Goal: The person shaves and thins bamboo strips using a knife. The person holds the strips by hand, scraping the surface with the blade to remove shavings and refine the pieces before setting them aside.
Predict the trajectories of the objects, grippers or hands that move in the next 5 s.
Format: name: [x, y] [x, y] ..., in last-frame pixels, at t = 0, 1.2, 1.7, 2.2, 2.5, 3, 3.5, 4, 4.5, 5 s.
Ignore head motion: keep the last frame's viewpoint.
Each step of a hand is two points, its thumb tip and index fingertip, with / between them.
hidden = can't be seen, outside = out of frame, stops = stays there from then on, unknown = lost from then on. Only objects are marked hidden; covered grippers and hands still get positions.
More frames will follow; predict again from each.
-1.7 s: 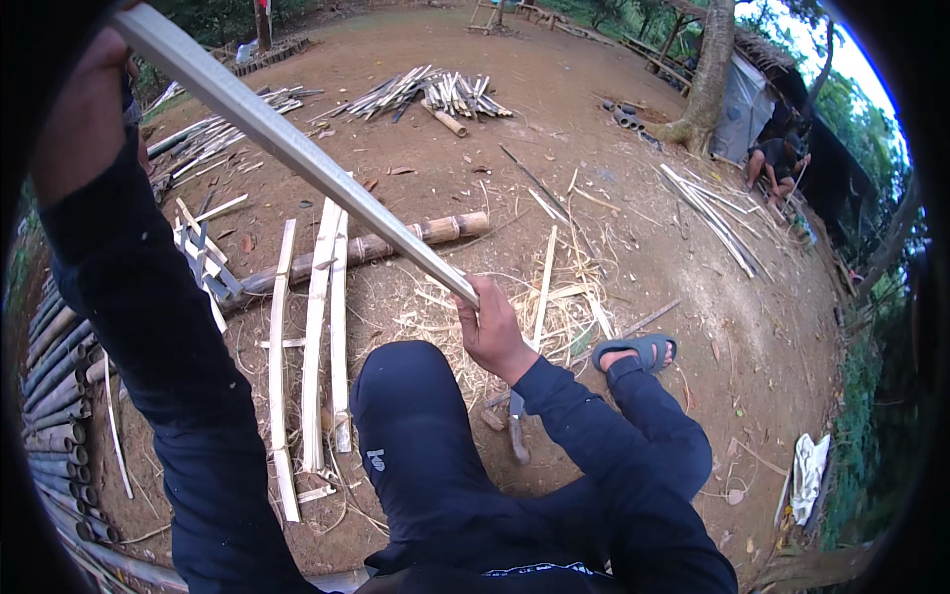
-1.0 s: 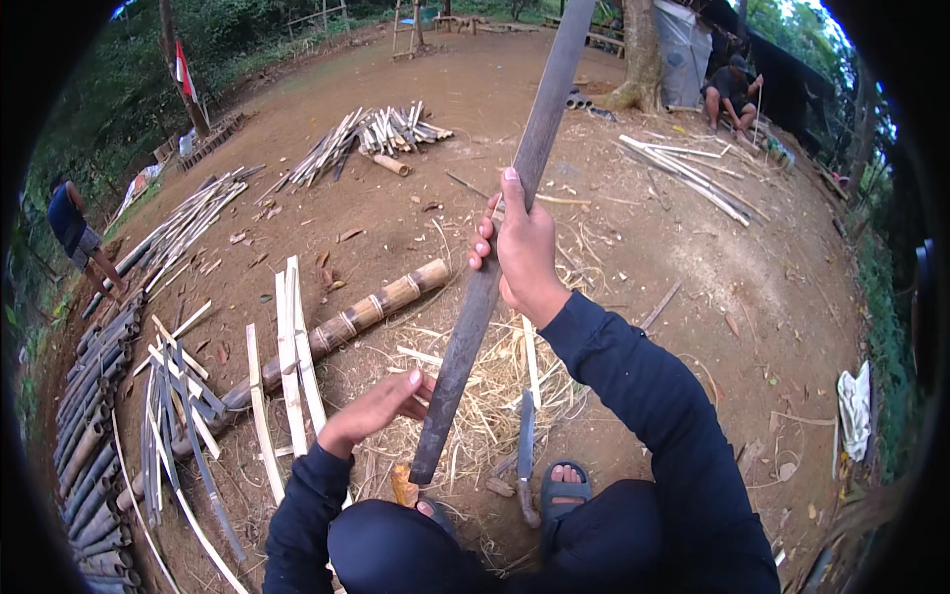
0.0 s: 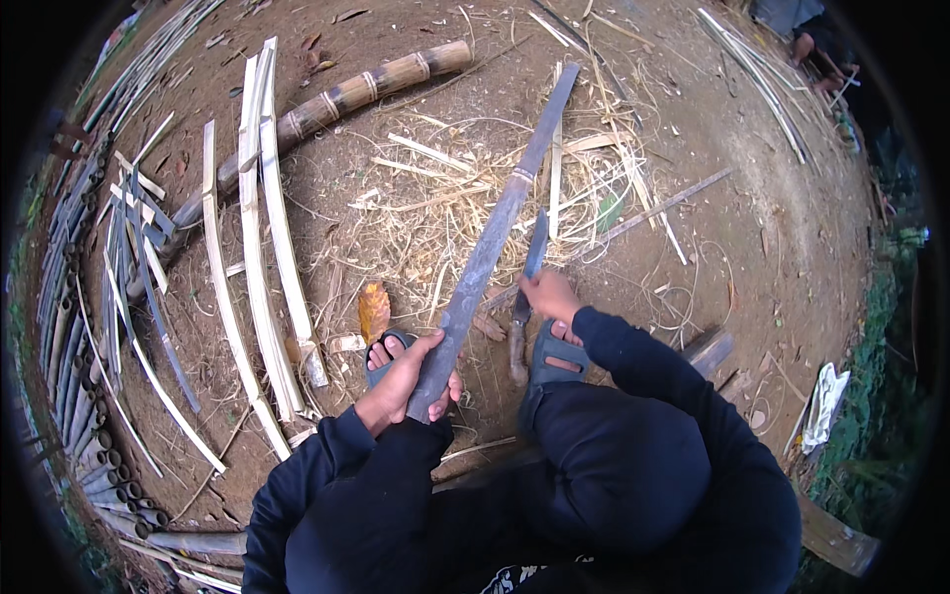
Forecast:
bamboo strip with dark outer skin: [497, 230] [479, 209] [477, 219] [470, 224] [469, 232] [471, 226] [472, 226] [461, 226] [455, 230] [444, 234]
machete with wooden handle: [531, 270] [442, 304] [435, 346] [438, 326] [476, 233] [430, 336] [518, 220] [497, 216] [446, 288] [457, 277]
left hand: [431, 325]/[458, 359] [423, 297]/[443, 330] [424, 307]/[445, 343] [419, 305]/[439, 327] [425, 310]/[443, 336] [420, 319]/[441, 346] [418, 319]/[437, 354] [405, 326]/[426, 360] [377, 350]/[411, 380] [358, 369]/[381, 400]
right hand: [516, 286]/[535, 290] [506, 341]/[491, 309] [509, 354]/[486, 328] [519, 332]/[498, 311] [532, 288]/[523, 267] [518, 314]/[508, 303] [542, 259]/[537, 246] [535, 257]/[530, 244] [511, 294]/[500, 283] [518, 264]/[510, 252]

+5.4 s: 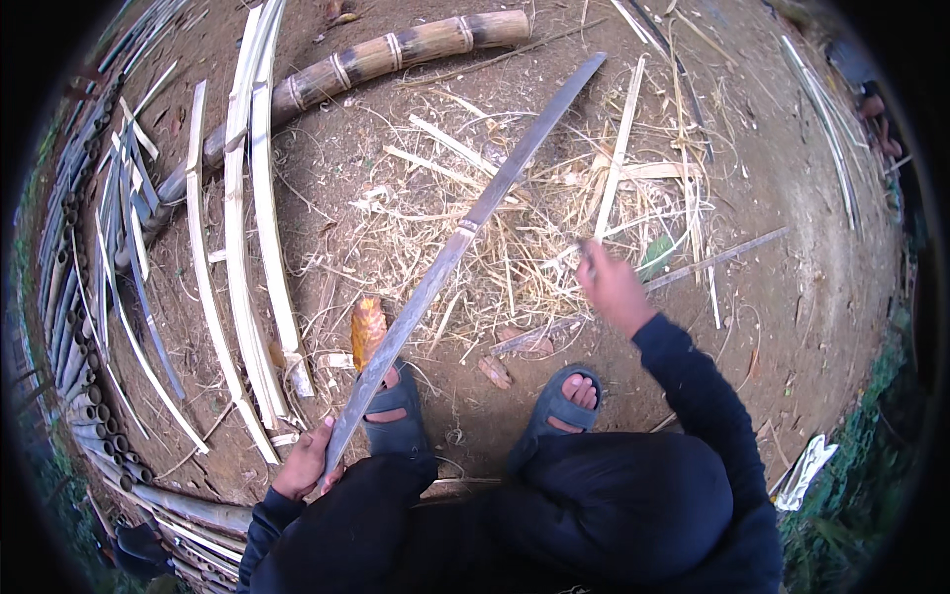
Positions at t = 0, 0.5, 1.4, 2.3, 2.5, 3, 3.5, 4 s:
bamboo strip with dark outer skin: [450, 255] [469, 253] [499, 214] [499, 213] [498, 222] [485, 219] [480, 222] [477, 230]
machete with wooden handle: [549, 220] [496, 268] [453, 323] [435, 338] [547, 203] [534, 201] [504, 213] [461, 292]
left hand: [323, 415]/[340, 452] [370, 437]/[370, 452] [424, 372]/[426, 366] [414, 374]/[401, 369] [410, 381]/[401, 383] [394, 386]/[378, 387] [391, 386]/[385, 379] [380, 398]/[375, 397]
right hand: [583, 262]/[579, 247] [539, 305]/[543, 296] [499, 379]/[507, 350] [496, 358]/[508, 346] [578, 259]/[588, 253] [562, 252]/[577, 257] [538, 260]/[550, 262] [527, 292]/[536, 290]

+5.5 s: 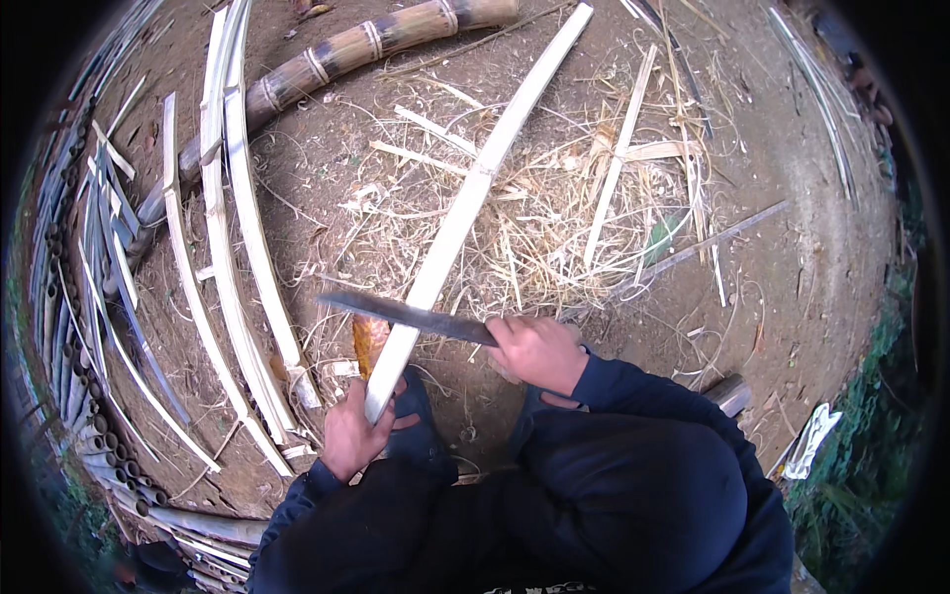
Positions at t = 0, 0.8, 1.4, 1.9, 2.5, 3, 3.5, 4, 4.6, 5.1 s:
bamboo strip with dark outer skin: [472, 196] [471, 220] [462, 224] [461, 223] [457, 212] [461, 214] [463, 219] [449, 232] [474, 232] [450, 215]
machete with wooden handle: [433, 322] [494, 213] [495, 204] [509, 202] [511, 150] [575, 73] [602, 66] [579, 78] [568, 158] [601, 259]
left hand: [388, 402]/[372, 393] [401, 438]/[402, 420] [395, 444]/[400, 417] [385, 452]/[384, 433] [366, 464]/[361, 454] [355, 456]/[352, 450] [353, 456]/[351, 450] [346, 471]/[342, 467] [367, 452]/[364, 457] [371, 446]/[367, 453]
right hand: [493, 349]/[499, 329] [551, 240]/[559, 239] [549, 235]/[561, 232] [574, 202]/[582, 197] [564, 171]/[573, 167] [610, 119]/[621, 118] [624, 109]/[633, 115] [621, 112]/[631, 119] [595, 201]/[606, 211] [620, 301]/[633, 307]

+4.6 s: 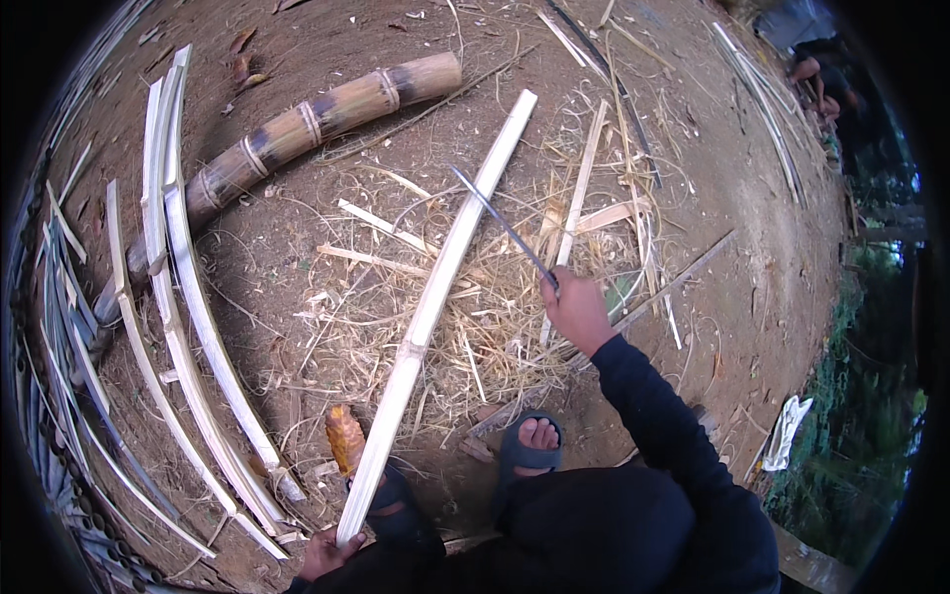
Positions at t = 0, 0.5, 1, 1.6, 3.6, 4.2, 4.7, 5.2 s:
bamboo strip with dark outer skin: [426, 313] [404, 316] [422, 306] [374, 437] [439, 454] [436, 459] [430, 454] [429, 443]
machete with wooden handle: [517, 241] [555, 334] [587, 456] [587, 456] [440, 487] [435, 483] [462, 416] [476, 440]
left hand: [359, 538]/[356, 541] [364, 538]/[361, 543] [418, 489]/[448, 484] [282, 527]/[207, 487] [443, 530]/[415, 514] [438, 533]/[412, 515] [427, 541]/[400, 522] [403, 492]/[414, 506]
right hand: [545, 280]/[557, 287] [577, 370]/[590, 371] [421, 393]/[387, 394] [543, 421]/[560, 384] [503, 450]/[509, 436] [498, 443]/[501, 430] [495, 430]/[501, 415] [509, 439]/[514, 425]

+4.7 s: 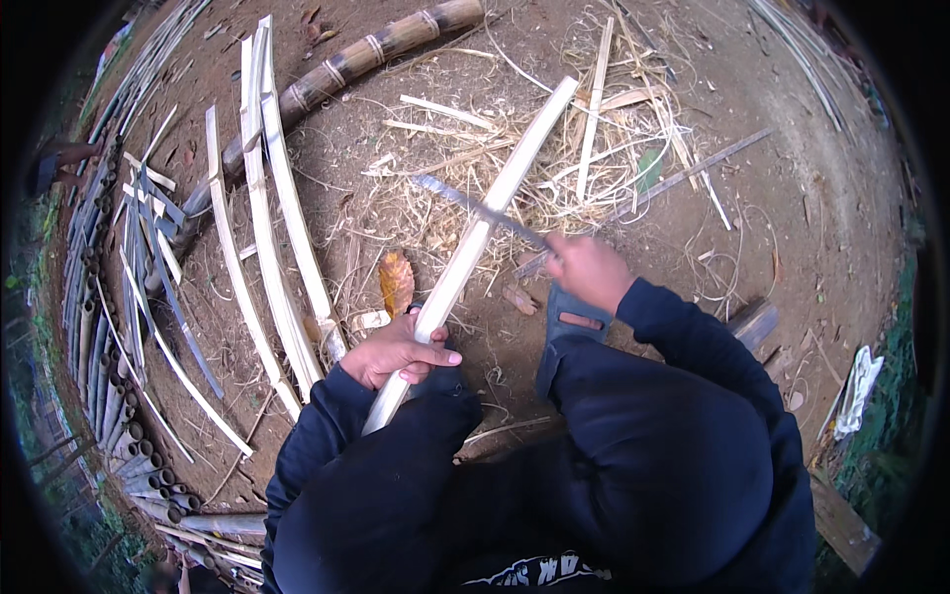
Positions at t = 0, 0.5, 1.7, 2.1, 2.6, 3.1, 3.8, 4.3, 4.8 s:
bamboo strip with dark outer skin: [469, 249] [471, 249] [473, 242] [472, 247] [476, 238] [482, 223] [486, 222] [495, 222] [485, 228]
machete with wooden handle: [502, 220] [512, 230] [481, 235] [495, 228] [533, 186] [540, 152] [551, 119] [603, 102] [602, 108]
left hand: [457, 360]/[432, 335] [440, 301]/[452, 329] [424, 302]/[443, 327] [418, 308]/[434, 334] [408, 327]/[428, 354] [402, 328]/[416, 355] [398, 334]/[421, 361] [410, 330]/[430, 356] [401, 333]/[423, 356]
right hand: [543, 268]/[550, 254] [553, 264]/[559, 255] [532, 282]/[537, 263] [542, 271]/[549, 257] [573, 226]/[577, 220] [573, 200]/[577, 191] [586, 162]/[591, 161] [622, 140]/[627, 140] [619, 149]/[624, 150]

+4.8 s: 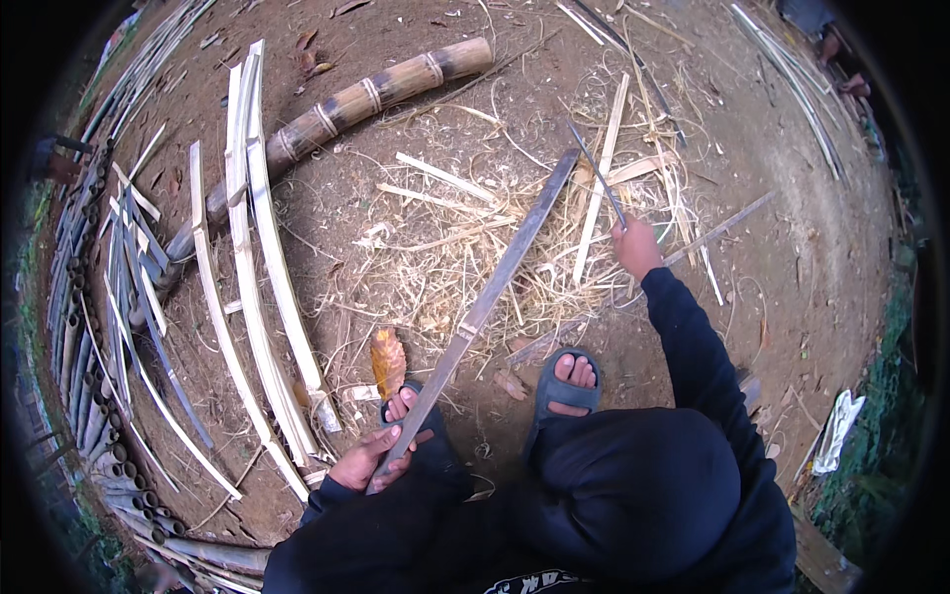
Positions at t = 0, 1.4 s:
bamboo strip with dark outer skin: [477, 318] [493, 281]
machete with wooden handle: [604, 184] [578, 192]
left hand: [392, 423]/[414, 444] [411, 422]/[407, 422]

